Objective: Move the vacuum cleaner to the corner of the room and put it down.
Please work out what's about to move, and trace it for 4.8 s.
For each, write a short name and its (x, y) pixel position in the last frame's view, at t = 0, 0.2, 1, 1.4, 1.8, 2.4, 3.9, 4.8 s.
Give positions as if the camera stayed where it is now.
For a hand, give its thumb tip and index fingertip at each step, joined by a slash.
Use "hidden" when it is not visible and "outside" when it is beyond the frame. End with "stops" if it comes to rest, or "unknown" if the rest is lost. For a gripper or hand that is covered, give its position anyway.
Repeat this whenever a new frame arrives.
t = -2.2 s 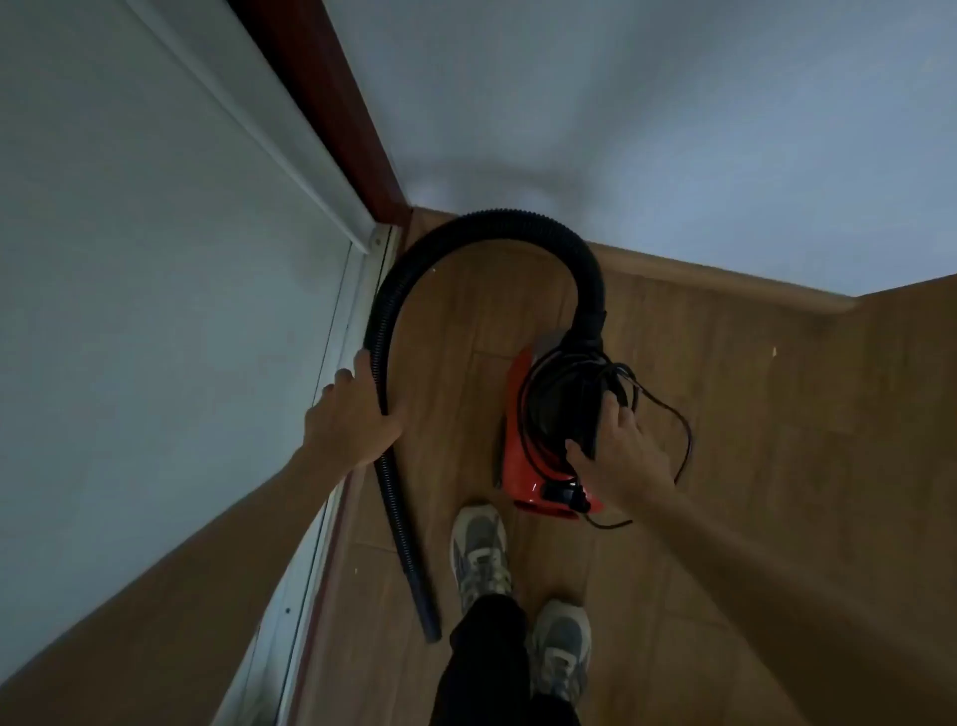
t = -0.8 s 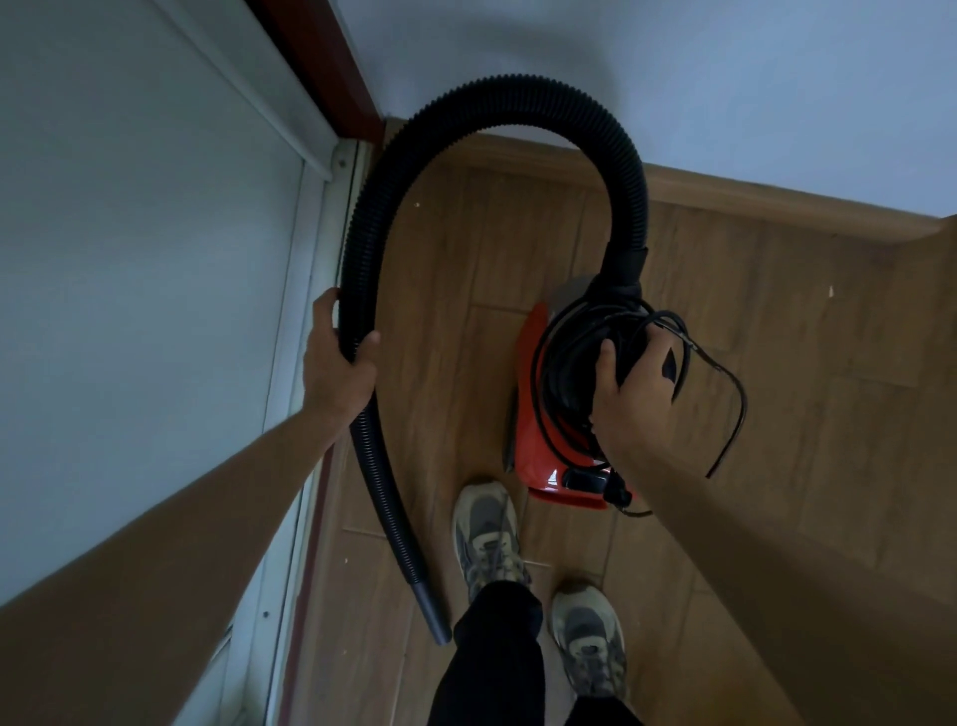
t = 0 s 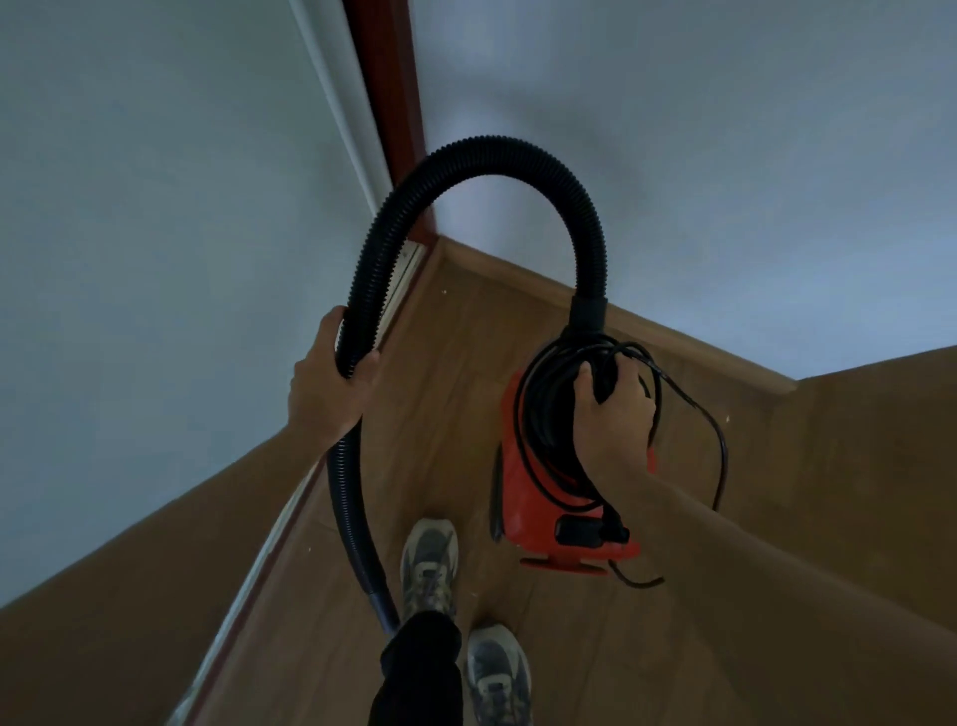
red canister vacuum cleaner with black hose: (571, 457) (596, 467) hidden hidden hidden hidden hidden hidden
black power cord with plug: (613, 527) (655, 545) hidden hidden hidden hidden hidden hidden
left hand: (373, 349)/(344, 305) (346, 347)/(308, 293) unknown
right hand: (589, 359)/(614, 346) (611, 347)/(629, 336) unknown

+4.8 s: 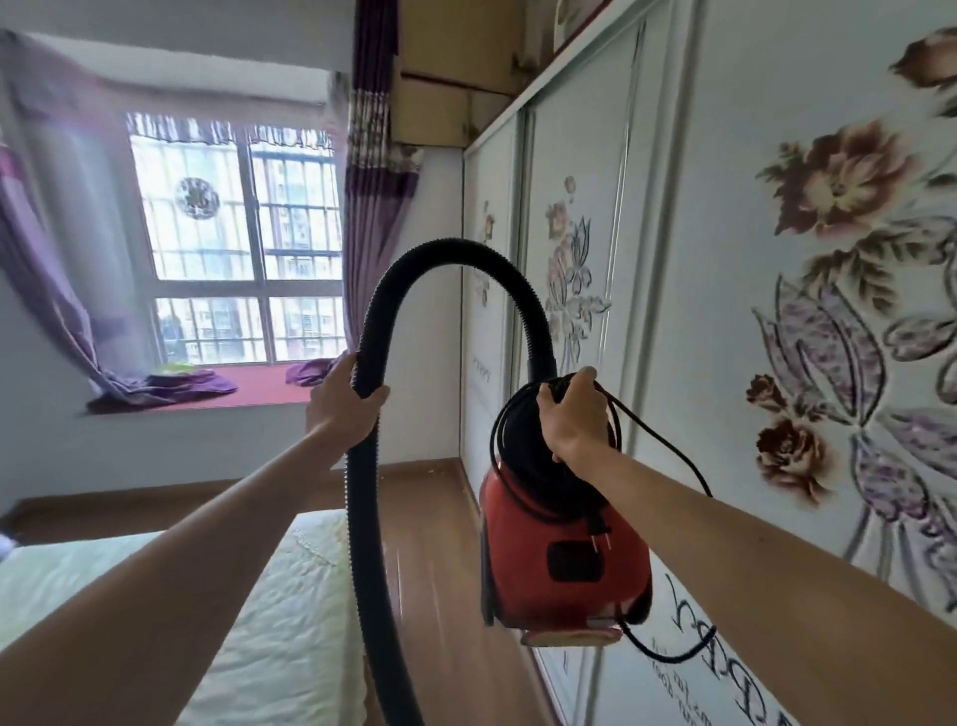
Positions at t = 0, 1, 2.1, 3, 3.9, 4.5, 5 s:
red canister vacuum cleaner with black hose: (559, 516) (464, 414) (453, 347) (420, 325) (380, 315) (323, 316) (271, 315)
black power cord with plug: (597, 525) (488, 415) (467, 352) (432, 327) (389, 316) (331, 317) (279, 314)
left hand: (387, 386)/(362, 355) (343, 355)/(327, 332) (371, 318)/(361, 304) (356, 303)/(347, 294) (321, 297)/(310, 291) (264, 300)/(251, 296) (210, 304)/(192, 300)
right hand: (545, 383)/(571, 383) (450, 337)/(467, 338) (443, 304)/(454, 305) (413, 292)/(421, 294) (365, 288)/(371, 289) (304, 291)/(309, 289) (248, 290)/(253, 289)

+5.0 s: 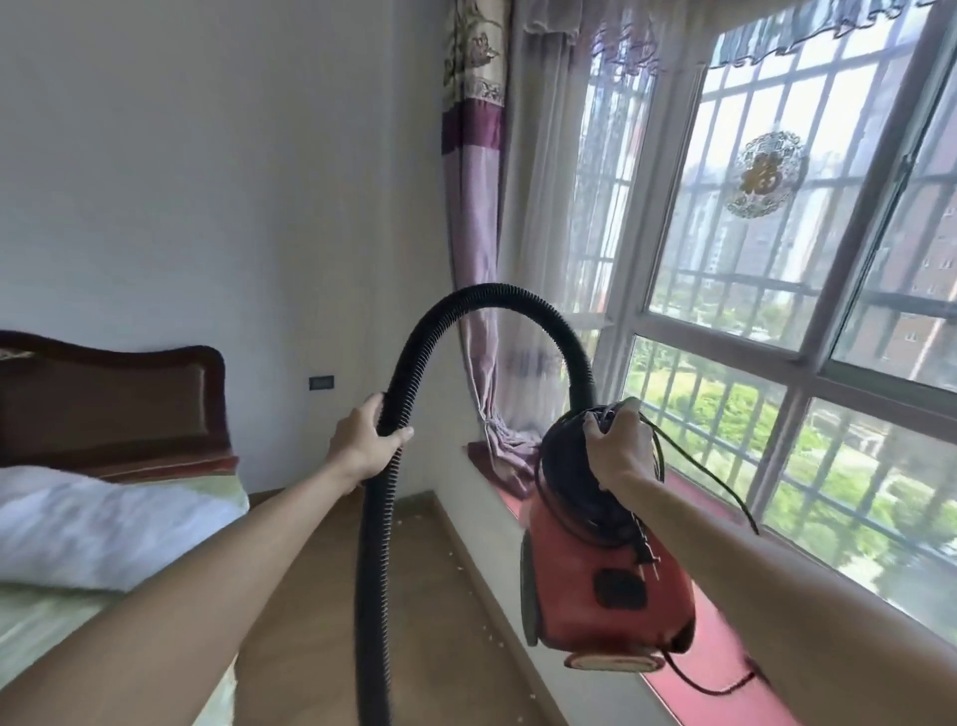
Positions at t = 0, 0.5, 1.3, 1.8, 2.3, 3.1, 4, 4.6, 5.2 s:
red canister vacuum cleaner with black hose: (601, 546) (488, 449) (382, 411) (404, 394) (453, 381) (482, 407) (458, 535) (421, 627) (397, 688)
black power cord with plug: (646, 554) (511, 454) (403, 413) (419, 397) (465, 386) (490, 420) (444, 557) (398, 650) (372, 712)
left hand: (412, 429)/(389, 396) (347, 389)/(329, 371) (264, 369)/(249, 358) (305, 353)/(296, 342) (375, 339)/(366, 328) (451, 355)/(453, 346) (464, 469)/(475, 457) (427, 542)/(441, 528) (407, 612)/(423, 598)
right hand: (589, 416)/(611, 418) (469, 370)/(488, 369) (373, 351)/(385, 353) (400, 340)/(412, 343) (454, 331)/(466, 334) (511, 365)/(522, 370) (499, 513)/(510, 529) (456, 614)/(461, 628) (431, 685)/(431, 697)

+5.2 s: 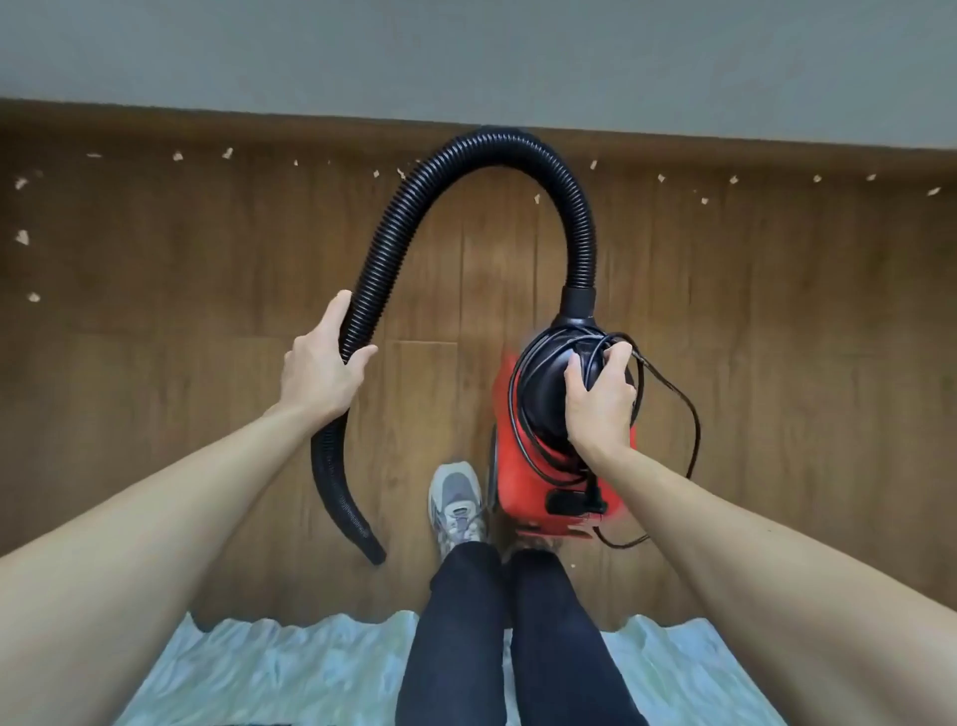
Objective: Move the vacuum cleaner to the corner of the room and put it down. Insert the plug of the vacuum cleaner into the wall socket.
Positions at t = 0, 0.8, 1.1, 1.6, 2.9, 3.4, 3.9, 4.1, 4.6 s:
black power cord with plug: (594, 501) (574, 471) (573, 472) (584, 481) hidden hidden hidden hidden hidden
left hand: (371, 344)/(347, 289) (416, 372)/(395, 334) (426, 382)/(409, 352) (418, 379)/(384, 348) unknown
right hand: (579, 353)/(596, 361) (574, 370)/(587, 373) (569, 373)/(583, 375) (580, 383)/(594, 383) unknown

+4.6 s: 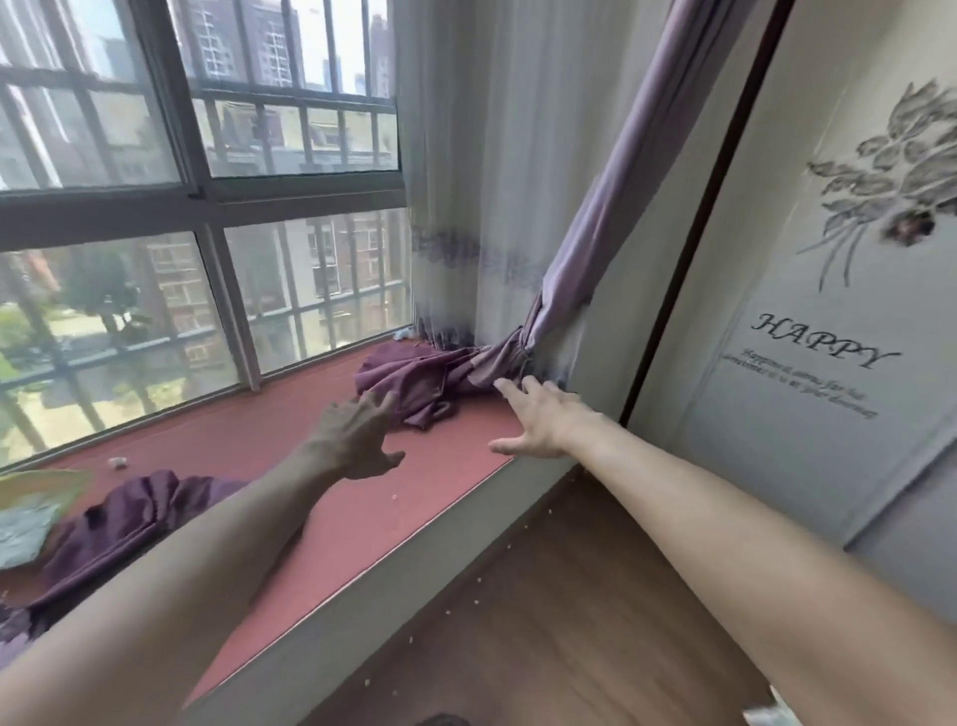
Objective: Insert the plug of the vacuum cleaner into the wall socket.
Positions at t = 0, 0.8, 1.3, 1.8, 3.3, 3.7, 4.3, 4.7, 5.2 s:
left hand: (409, 450)/(395, 391) (553, 540)/(552, 472) (593, 714)/(589, 639) outside outside outside outside outside outside
right hand: (489, 447)/(499, 379) (662, 568)/(692, 503) outside/(720, 698) outside outside outside outside outside outside

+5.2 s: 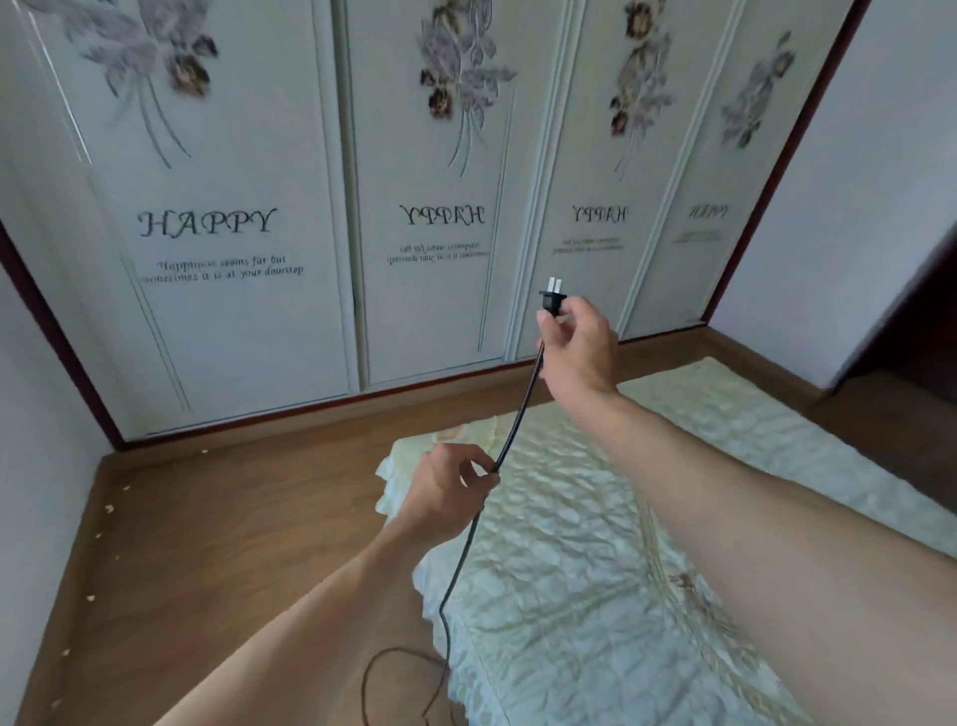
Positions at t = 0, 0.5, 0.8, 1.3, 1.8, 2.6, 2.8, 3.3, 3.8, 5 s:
black power cord with plug: (552, 301) (954, 93) outside hidden hidden hidden hidden hidden hidden hidden
left hand: (493, 476)/(495, 479) (785, 395)/(809, 401) outside unknown
right hand: (540, 308)/(545, 317) outside outside unknown

